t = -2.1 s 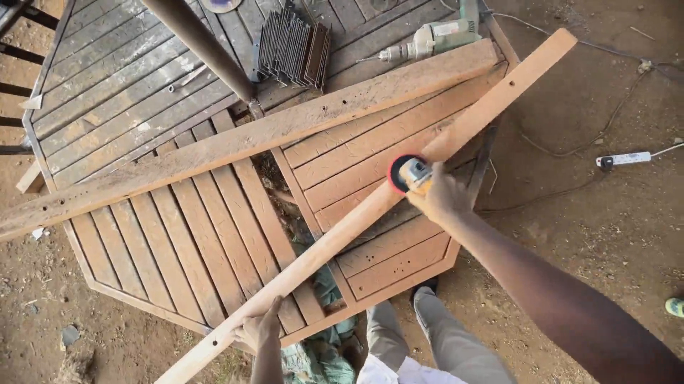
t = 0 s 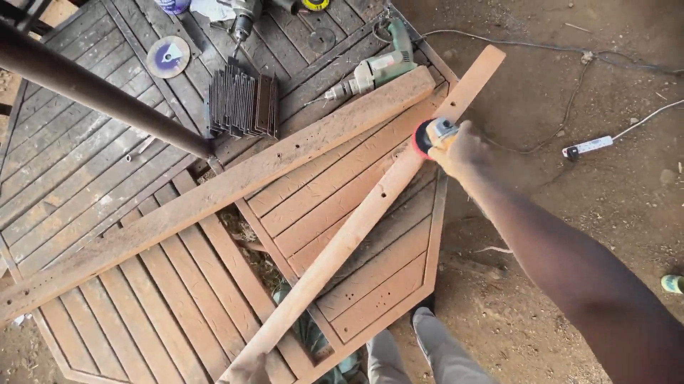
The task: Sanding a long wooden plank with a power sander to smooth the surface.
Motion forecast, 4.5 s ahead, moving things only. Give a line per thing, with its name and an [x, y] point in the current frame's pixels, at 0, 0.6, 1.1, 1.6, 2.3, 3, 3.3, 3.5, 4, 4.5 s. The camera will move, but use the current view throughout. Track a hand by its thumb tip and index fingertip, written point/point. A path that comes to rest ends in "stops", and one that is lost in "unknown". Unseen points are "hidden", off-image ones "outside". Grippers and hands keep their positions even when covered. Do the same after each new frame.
long narrow wooden plank: hidden [317, 274] [310, 307] [313, 303] [320, 300] stops
orange power sander with red disc: [438, 135] [448, 124] [413, 227] [500, 158] [528, 140] [525, 123] [521, 127] [569, 105] [548, 128] [539, 137]
right hand: [429, 153]/[459, 136] [442, 145]/[467, 127] [417, 245]/[431, 220] [490, 178]/[521, 163] [517, 158]/[549, 147] [516, 141]/[548, 127] [514, 144]/[548, 125] [557, 119]/[595, 109] [538, 144]/[572, 133] [530, 154]/[562, 140]

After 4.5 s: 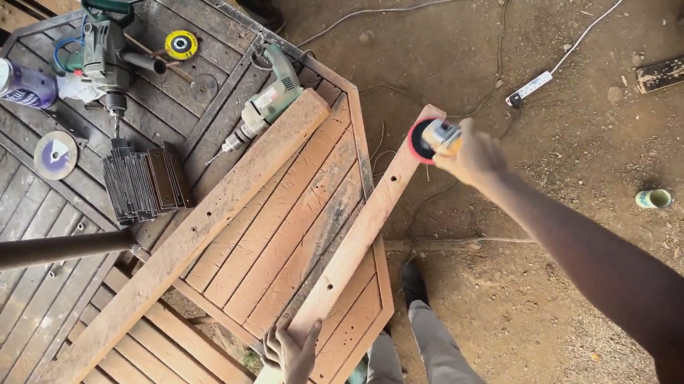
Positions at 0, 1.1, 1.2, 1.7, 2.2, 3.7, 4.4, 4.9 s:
long narrow wooden plank: [280, 363] [277, 366] [278, 365] [277, 367] [275, 370] outside outside outside
orange power sander with red disc: [439, 139] [401, 178] [419, 142] [386, 193] [418, 166] [291, 351] [418, 174] [356, 240]
left hand: [319, 320]/[290, 320] [318, 321]/[288, 322] [318, 321]/[288, 322] [318, 320]/[288, 322] [317, 323]/[286, 322] outside outside [282, 372]/outside
right hand: [435, 160]/[464, 135] [405, 200]/[420, 162] [418, 166]/[441, 132] [391, 215]/[408, 183] [410, 190]/[443, 162] [298, 370]/[306, 337] [414, 197]/[442, 169] [364, 260]/[374, 231]

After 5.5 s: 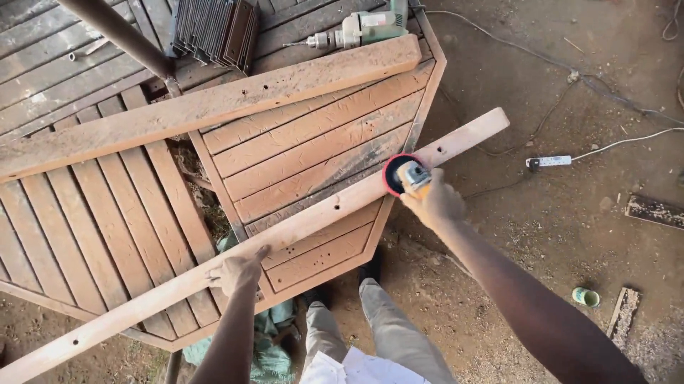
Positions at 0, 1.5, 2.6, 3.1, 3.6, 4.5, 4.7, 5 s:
orange power sander with red disc: [411, 178] [412, 173] [493, 142] [465, 150] [450, 150] [495, 128] [502, 121] [390, 163]
left hand: [274, 246]/[250, 267] [272, 244]/[253, 270] [274, 243]/[254, 271] [268, 245]/[244, 270] [265, 248]/[241, 270] [271, 244]/[239, 266] [268, 242]/[254, 269] [265, 248]/[234, 270]
right hand: [407, 198]/[431, 180] [407, 191]/[431, 174] [480, 158]/[516, 146] [457, 167]/[486, 156] [446, 163]/[475, 148] [482, 141]/[522, 133] [484, 134]/[520, 126] [382, 181]/[415, 165]

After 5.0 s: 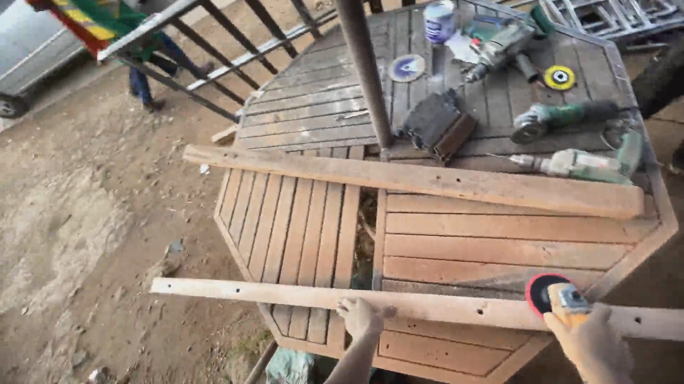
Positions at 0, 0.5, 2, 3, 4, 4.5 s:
long narrow wooden plank: [379, 304] [383, 300] [382, 300] [382, 302] [356, 299] [354, 299]
orange power sander with red disc: [563, 300] [488, 303] [566, 326] outside [525, 312] [442, 312]
left hand: [395, 307]/[360, 309] [354, 324]/[348, 306] [378, 332]/[350, 312] [376, 337]/[357, 327] [337, 323]/[313, 292] [342, 323]/[313, 293]
right hand: [547, 312]/[594, 317] [477, 321]/[506, 312] [558, 342]/[598, 340] outside [511, 331]/[547, 325] [437, 328]/[466, 315]

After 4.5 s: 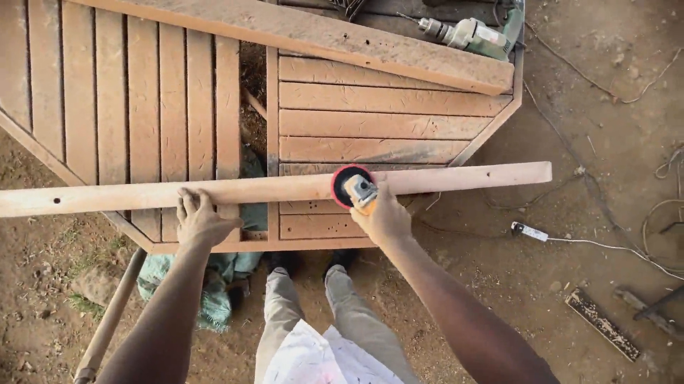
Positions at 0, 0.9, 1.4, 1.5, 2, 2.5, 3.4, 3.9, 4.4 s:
long narrow wooden plank: [258, 190] [260, 189] [259, 190] [261, 189] [259, 189] [263, 187] [261, 190] [281, 178] [290, 179]
orange power sander with red disc: [359, 191] [374, 179] [380, 185] [359, 190] [441, 185] [468, 184] [459, 173] [350, 174] [475, 152]
left hand: [247, 218]/[199, 189] [241, 220]/[206, 191] [244, 224]/[207, 191] [242, 224]/[207, 192] [242, 225]/[209, 192] [243, 223]/[211, 190] [167, 215]/[161, 188] [245, 194]/[218, 166] [232, 201]/[208, 207]
right hand: [356, 207]/[381, 191] [367, 196]/[392, 181] [371, 201]/[401, 189] [353, 208]/[381, 191] [423, 198]/[456, 197] [450, 198]/[483, 195] [438, 180]/[475, 185] [342, 192]/[371, 174] [457, 164]/[492, 162]

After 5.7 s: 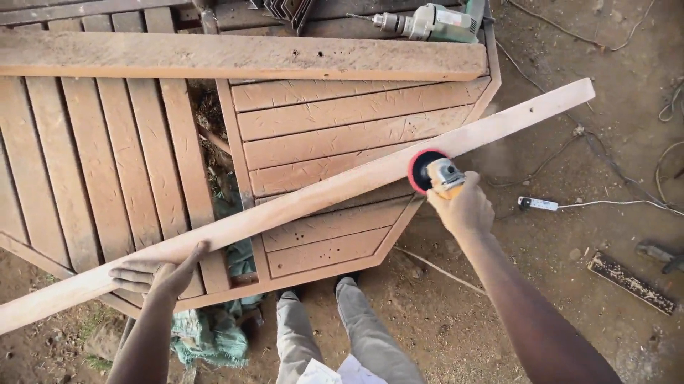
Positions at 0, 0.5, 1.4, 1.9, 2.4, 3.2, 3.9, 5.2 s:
long narrow wooden plank: [280, 210] [275, 209] [266, 216] [264, 213] [252, 219] [263, 216] [253, 221] [243, 224]
orange power sander with red disc: [441, 176] [394, 185] [443, 178] [309, 203] [413, 159] [428, 163] [357, 200] [269, 224]
left hand: [210, 250]/[187, 263] [210, 251]/[187, 263] [206, 249]/[186, 260] [190, 252]/[161, 260] [172, 260]/[122, 262] [171, 260]/[120, 263] [179, 267]/[124, 263] [162, 297]/[118, 273]
right hand: [429, 193]/[459, 180] [392, 207]/[419, 186] [426, 193]/[461, 183] [309, 225]/[333, 199] [398, 180]/[435, 166] [406, 180]/[451, 170] [347, 222]/[379, 200] [262, 248]/[294, 224]

